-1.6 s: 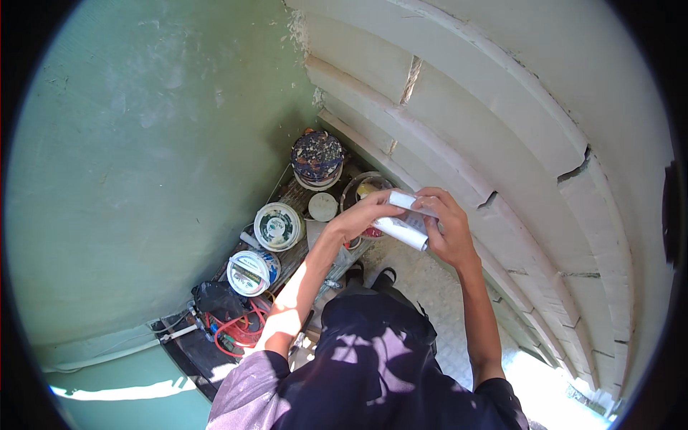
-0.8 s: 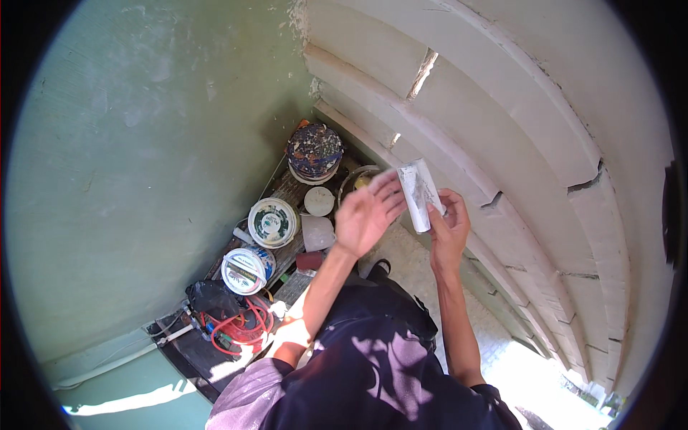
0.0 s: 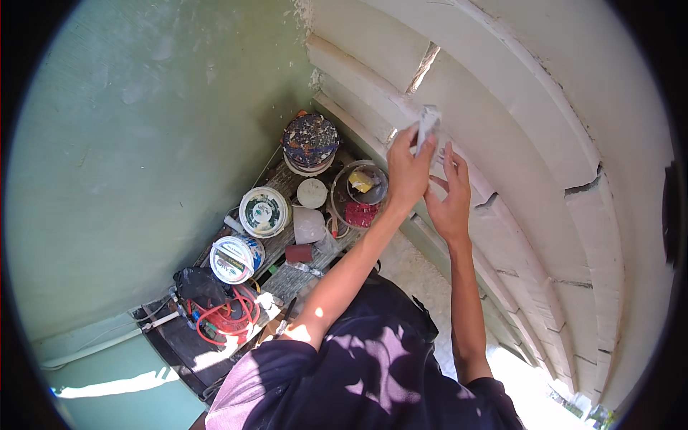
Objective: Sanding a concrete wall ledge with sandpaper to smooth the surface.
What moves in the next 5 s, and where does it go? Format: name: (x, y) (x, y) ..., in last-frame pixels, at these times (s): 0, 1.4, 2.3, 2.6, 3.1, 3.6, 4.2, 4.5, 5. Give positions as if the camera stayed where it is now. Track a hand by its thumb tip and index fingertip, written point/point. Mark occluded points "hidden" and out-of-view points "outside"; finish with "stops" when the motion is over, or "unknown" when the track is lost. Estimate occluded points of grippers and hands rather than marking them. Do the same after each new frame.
curled white-grey sandpaper sheet: (427, 129) (471, 94) (494, 114) (483, 109) (495, 121) (474, 92) (482, 105) (497, 128) (430, 52)
left hand: (435, 143)/(425, 126) (472, 104)/(465, 91) (476, 123)/(490, 106) (467, 126)/(480, 105) (481, 133)/(491, 116) (462, 110)/(470, 89) (464, 128)/(477, 106) (480, 139)/(501, 123) (426, 85)/(424, 56)
right hand: (427, 178)/(443, 142) (420, 266)/(415, 251) (428, 268)/(424, 253) (432, 269)/(427, 253) (432, 275)/(426, 260) (431, 275)/(424, 260) (423, 285)/(417, 270) stops

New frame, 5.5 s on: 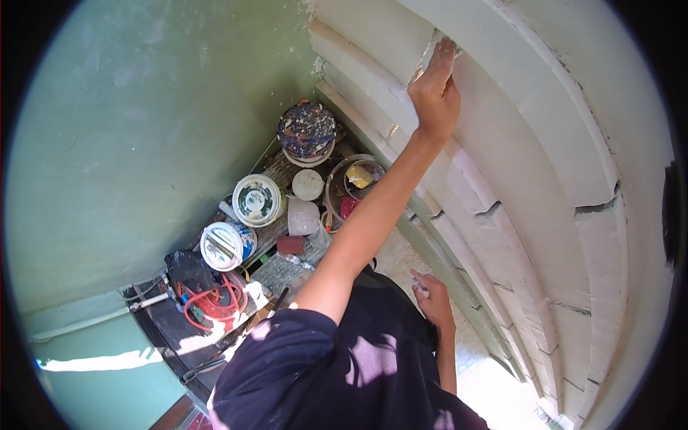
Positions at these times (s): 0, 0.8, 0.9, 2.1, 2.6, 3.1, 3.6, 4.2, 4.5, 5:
curled white-grey sandpaper sheet: (446, 48) (438, 68) (442, 72) (440, 87) (456, 113) (467, 131) (445, 106) (434, 88) (472, 125) (459, 123)
left hand: (444, 73)/(447, 43) (429, 100)/(433, 72) (434, 103)/(439, 75) (434, 119)/(437, 96) (442, 120)/(441, 104) (443, 128)/(447, 108) (441, 122)/(442, 103) (430, 107)/(421, 86) (452, 132)/(449, 111) (445, 135)/(443, 112)

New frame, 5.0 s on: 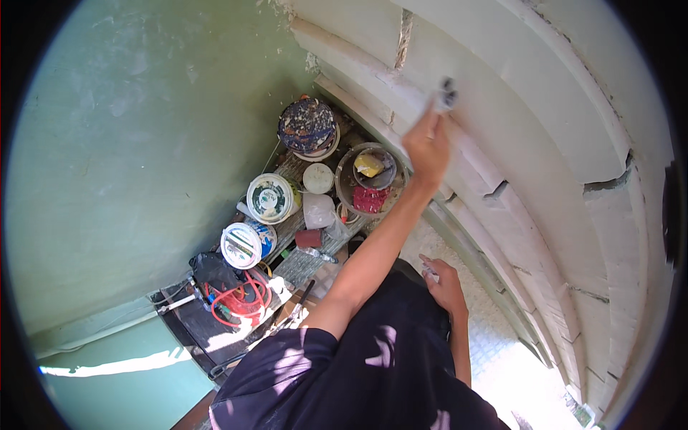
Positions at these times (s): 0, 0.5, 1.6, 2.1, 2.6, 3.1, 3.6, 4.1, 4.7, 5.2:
curled white-grey sandpaper sheet: (444, 97) (433, 82) (479, 88) (491, 97) (528, 137) (463, 215) (460, 200) (469, 145) (503, 111) (430, 46)
left hand: (431, 113)/(425, 89) (436, 103)/(427, 79) (469, 106)/(468, 77) (479, 120)/(481, 90) (505, 153)/(517, 130) (460, 215)/(467, 196) (448, 199)/(456, 186) (456, 134)/(442, 116) (524, 138)/(489, 89) (478, 73)/(433, 40)
right hand: (426, 275)/(421, 257) (427, 274)/(424, 256) (422, 280)/(420, 262) (415, 280)/(413, 263) (420, 274)/(417, 258) (465, 224)/(487, 205) (468, 203)/(488, 191) (477, 174)/(486, 161) (531, 163)/(538, 153) (522, 217)/(523, 204)

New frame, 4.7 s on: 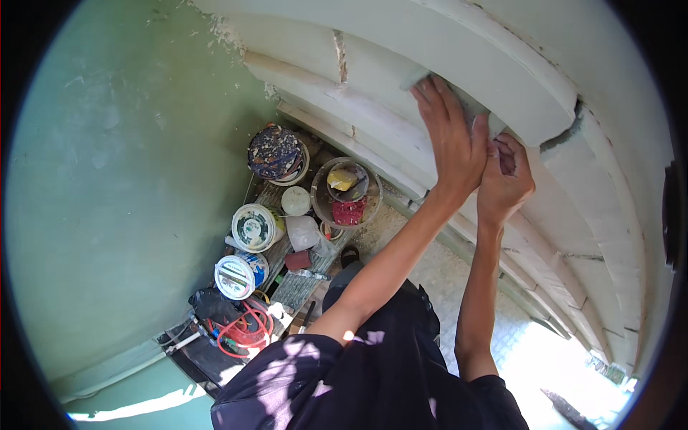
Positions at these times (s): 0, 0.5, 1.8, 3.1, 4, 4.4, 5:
curled white-grey sandpaper sheet: (451, 99) (369, 54) (348, 51) (371, 59) (373, 49) (354, 64) (356, 66)
left hand: (477, 120)/(433, 81) (419, 69)/(371, 47) (400, 64)/(367, 45) (392, 60)/(364, 43) (412, 58)/(389, 31) (377, 67)/(351, 50) (385, 76)/(363, 61)
right hand: (491, 142)/(496, 132) (494, 198)/(493, 185) (462, 246)/(457, 237) (433, 276)/(428, 266) (442, 293)/(440, 281) (446, 301)/(444, 289) unknown

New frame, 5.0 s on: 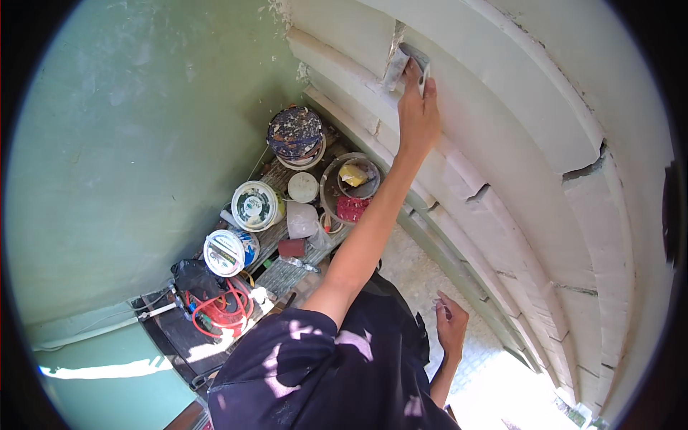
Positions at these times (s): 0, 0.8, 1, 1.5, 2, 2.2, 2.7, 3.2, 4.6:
curled white-grey sandpaper sheet: (406, 68) (405, 63) (416, 74) (410, 76) (322, 62) (337, 16) outside outside (331, 6)
left hand: (433, 84)/(413, 65) (434, 71)/(411, 52) (440, 85)/(417, 62) (434, 88)/(415, 64) (347, 66)/(344, 62) (359, 24)/(345, 18) (339, 8)/outside outside (342, 8)/outside

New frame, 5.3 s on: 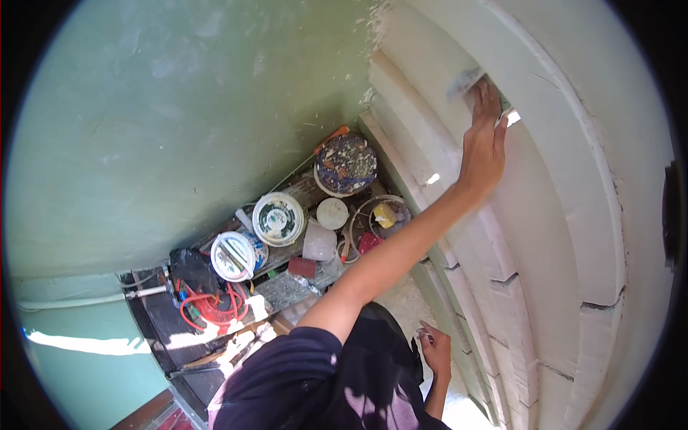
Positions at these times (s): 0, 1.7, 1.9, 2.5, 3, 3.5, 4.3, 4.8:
curled white-grey sandpaper sheet: (478, 90) (464, 71) (473, 92) (474, 81) (458, 81) (457, 97) (421, 57) (442, 80)
left hand: (493, 113)/(486, 82) (483, 98)/(476, 69) (487, 117)/(477, 91) (496, 103)/(486, 75) (478, 109)/(470, 98) (483, 126)/(469, 95) (436, 84)/(422, 61) (446, 76)/(431, 61)
right hand: (423, 333)/(422, 322) (421, 349)/(421, 337) (418, 351)/(419, 338) (420, 343)/(420, 331) (421, 338)/(422, 326) (423, 343)/(422, 330) stops

